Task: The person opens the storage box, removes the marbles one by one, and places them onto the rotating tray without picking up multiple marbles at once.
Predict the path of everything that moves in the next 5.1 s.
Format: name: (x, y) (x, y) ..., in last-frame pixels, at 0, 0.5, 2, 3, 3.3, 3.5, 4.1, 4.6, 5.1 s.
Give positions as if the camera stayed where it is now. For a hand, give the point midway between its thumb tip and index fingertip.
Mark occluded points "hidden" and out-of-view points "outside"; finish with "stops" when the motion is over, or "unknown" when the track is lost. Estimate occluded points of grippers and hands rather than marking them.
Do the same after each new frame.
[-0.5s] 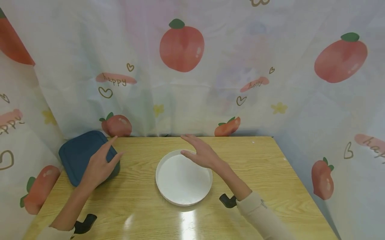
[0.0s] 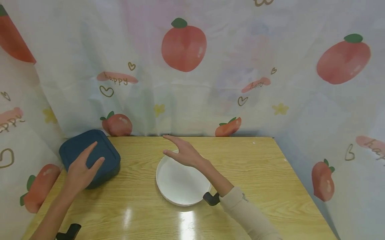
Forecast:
dark blue storage box: (96, 168) (96, 168) (95, 166) (97, 166) (96, 166) (97, 165) (105, 164) (110, 167) (116, 170)
dark blue box lid: (89, 156) (89, 156) (89, 155) (93, 156) (93, 155) (93, 154) (103, 154) (109, 156) (116, 159)
left hand: (107, 149) (89, 156) (79, 167) (82, 168) (80, 169) (80, 168) (88, 165) (93, 165) (98, 165)
right hand: (170, 143) (152, 143) (120, 152) (121, 153) (121, 153) (122, 152) (132, 154) (137, 158) (144, 164)

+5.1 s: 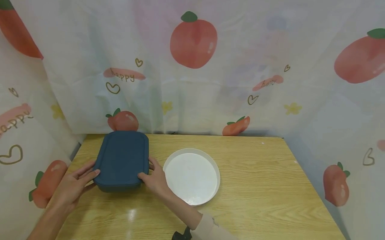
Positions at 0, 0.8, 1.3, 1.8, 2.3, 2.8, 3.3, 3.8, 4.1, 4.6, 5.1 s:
dark blue storage box: (122, 170) (132, 177) (134, 180) stops
dark blue box lid: (122, 159) (132, 170) (134, 174) stops
left hand: (105, 164) (115, 175) (117, 181) (117, 184) (117, 186) (117, 187) (121, 186) (148, 201) (154, 209) (158, 218) (156, 215)
right hand: (150, 164) (160, 177) (162, 180) (162, 183) (159, 189) stops

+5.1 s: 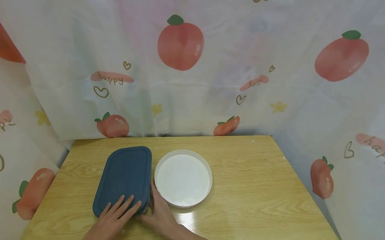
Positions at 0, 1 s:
dark blue box lid: (124, 181) (102, 167)
left hand: (147, 218) (98, 193)

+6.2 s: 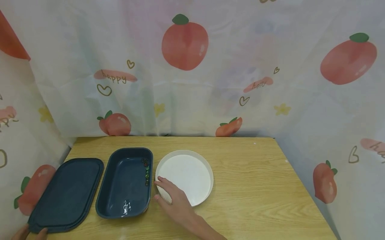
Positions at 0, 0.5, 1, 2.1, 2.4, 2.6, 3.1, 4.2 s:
right hand: (163, 188) (184, 180) (196, 185) (202, 196) stops

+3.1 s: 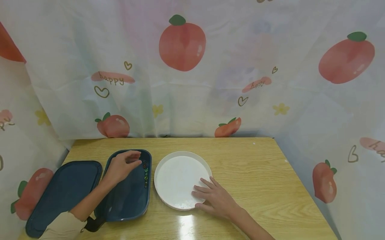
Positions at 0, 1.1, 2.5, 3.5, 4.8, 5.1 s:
small glass marble: hidden hidden (143, 163) (143, 153) (190, 163) (189, 167)
left hand: (148, 157) (147, 158) (149, 160) (150, 152) (197, 162) (196, 166)

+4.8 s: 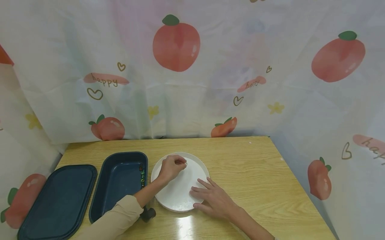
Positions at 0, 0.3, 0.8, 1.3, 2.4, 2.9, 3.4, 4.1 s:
small glass marble: (186, 164) (185, 168) (184, 171) (184, 172) (182, 177) stops
left hand: (193, 163) (192, 166) (191, 169) (191, 170) (183, 154) (160, 152) (147, 157) (150, 161)

